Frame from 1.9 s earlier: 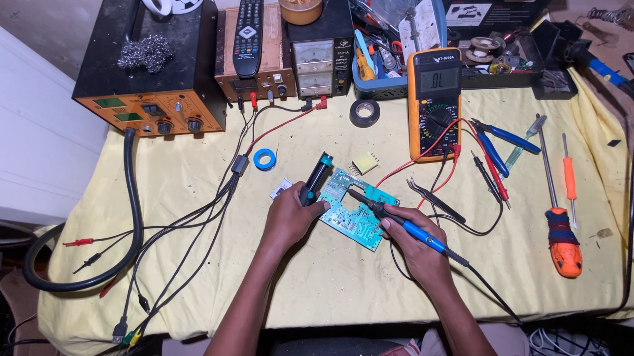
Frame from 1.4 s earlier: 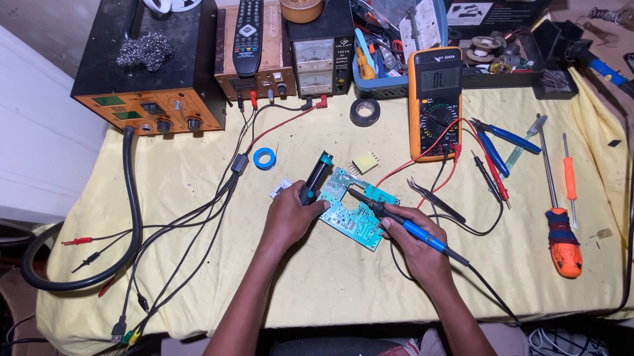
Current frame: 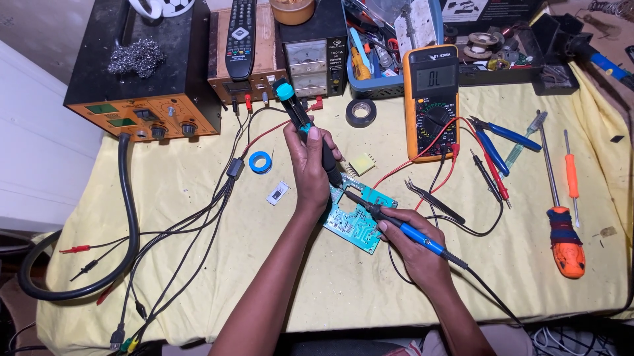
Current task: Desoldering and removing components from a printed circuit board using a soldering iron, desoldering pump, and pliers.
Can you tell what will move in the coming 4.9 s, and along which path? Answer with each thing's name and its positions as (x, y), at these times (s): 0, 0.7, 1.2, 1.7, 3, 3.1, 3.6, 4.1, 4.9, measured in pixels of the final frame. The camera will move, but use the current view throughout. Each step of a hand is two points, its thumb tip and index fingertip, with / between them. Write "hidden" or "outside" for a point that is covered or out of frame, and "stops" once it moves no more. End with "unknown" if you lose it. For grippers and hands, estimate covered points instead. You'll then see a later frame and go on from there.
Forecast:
black and teal desoldering pump: (312, 138) (324, 133) (252, 182) (268, 188) (302, 145) (303, 145) (341, 135) (342, 138) (313, 188)
soldering iron with light blue handle: (406, 229) (406, 228) (406, 231) (406, 231) (405, 230) (405, 230) (406, 230) (406, 230) (426, 227)
left hand: (313, 130)/(313, 119) (327, 124)/(327, 112) (181, 142)/(266, 179) (232, 143)/(289, 194) (313, 129)/(305, 123) (313, 129)/(306, 123) (356, 122)/(355, 124) (364, 131)/(354, 125) (336, 207)/(318, 194)
right hand: (380, 224)/(381, 210) (381, 224)/(381, 210) (380, 225)/(380, 210) (381, 225)/(380, 212) (380, 225)/(380, 211) (380, 225)/(380, 211) (380, 225)/(380, 211) (379, 225)/(379, 211) (406, 215)/(407, 202)

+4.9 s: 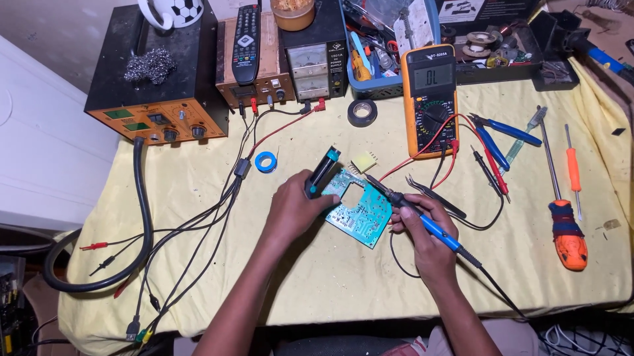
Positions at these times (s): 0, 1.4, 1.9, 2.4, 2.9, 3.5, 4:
black and teal desoldering pump: (315, 184) (307, 195) stops
soldering iron with light blue handle: (424, 220) (438, 215) stops
left hand: (337, 202)/(320, 191) (334, 218)/(326, 195) (337, 221)/(329, 191) (337, 222)/(330, 192) (336, 224)/(330, 193) (337, 225)/(331, 193) (334, 220)/(328, 190)
right hand: (404, 208)/(405, 196) (423, 207)/(429, 189) stops

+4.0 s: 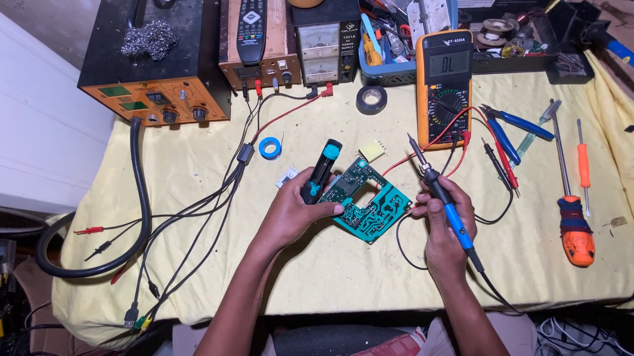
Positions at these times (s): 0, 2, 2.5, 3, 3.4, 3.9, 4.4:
black and teal desoldering pump: (314, 184) hidden hidden hidden (273, 211) (295, 225) (306, 214)
soldering iron with light blue handle: (449, 208) outside outside outside stops
soldering iron with dark blue handle: (612, 45) (612, 45) (612, 45) (612, 45) (625, 40) outside (526, 217)
right hand: (433, 199)/(440, 180) outside outside (617, 61)/(610, 61) (633, 38)/(626, 39) outside (538, 244)/(544, 223)

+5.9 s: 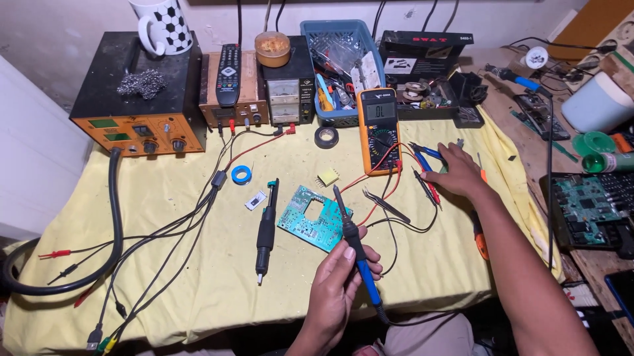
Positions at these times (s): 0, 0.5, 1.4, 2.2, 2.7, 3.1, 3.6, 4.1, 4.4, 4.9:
soldering iron with dark blue handle: (358, 251) (352, 255) (355, 259) (336, 245) (336, 243) (339, 243) (338, 246) (341, 249) stops
blue-handled cutting pliers: (428, 156) (433, 150) (420, 218) (375, 204) (375, 204) (375, 202) (379, 199) (383, 201) stops
left hand: (350, 250)/(366, 231) (352, 251)/(369, 240) (365, 261)/(369, 251) (346, 245)/(349, 236) (344, 244)/(349, 233) (347, 246)/(354, 237) (342, 247)/(354, 240) (344, 250)/(359, 245) (345, 251)/(359, 248) (345, 255)/(361, 252)
right hand: (422, 173)/(440, 144) (425, 159)/(434, 142) (410, 236)/(406, 218) (375, 215)/(364, 191) (370, 210)/(364, 196) (373, 210)/(371, 226) (381, 206)/(363, 187) (385, 210)/(369, 184) (385, 213)/(374, 193) (385, 209)/(375, 193)

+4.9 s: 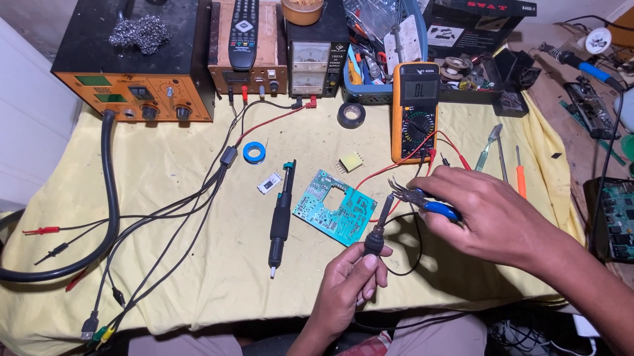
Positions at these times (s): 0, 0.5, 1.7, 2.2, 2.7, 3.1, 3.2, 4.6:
blue-handled cutting pliers: (429, 203) (430, 204) (434, 204) (433, 208) (435, 210) (437, 215) (436, 215) (438, 210)
left hand: (375, 257)/(390, 253) (374, 259)/(394, 258) (370, 259)/(381, 253) (368, 257)/(383, 260) stops
right hand: (427, 211)/(414, 189) (433, 213)/(415, 181) (430, 210)/(417, 190) (433, 214)/(415, 188) (432, 217)/(420, 189) (423, 225)/(433, 231) (420, 227)/(414, 221) (427, 219)/(416, 201)

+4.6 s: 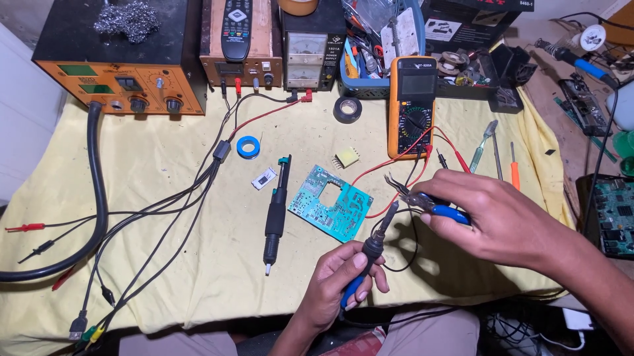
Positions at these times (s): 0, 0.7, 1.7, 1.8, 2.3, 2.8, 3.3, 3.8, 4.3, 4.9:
soldering iron with dark blue handle: (369, 256) (367, 254) (360, 241) (360, 241) (360, 244) stops
blue-handled cutting pliers: (436, 207) (430, 205) (416, 190) (415, 192) (417, 193) stops
left hand: (364, 255)/(380, 261) (362, 252)/(381, 262) (357, 238)/(371, 242) (356, 238)/(370, 242) (358, 241)/(372, 247) (358, 240)/(375, 249) (361, 243)/(362, 251) (362, 243)/(364, 250) (360, 240)/(373, 248) (358, 239)/(379, 251)
right hand: (425, 216)/(413, 197) (425, 214)/(420, 187) (415, 197)/(405, 173) (413, 198)/(405, 177) (415, 201)/(406, 176) (412, 203)/(407, 200) (418, 202)/(409, 180) (420, 204)/(413, 186) (413, 203)/(409, 189) (415, 205)/(409, 190)

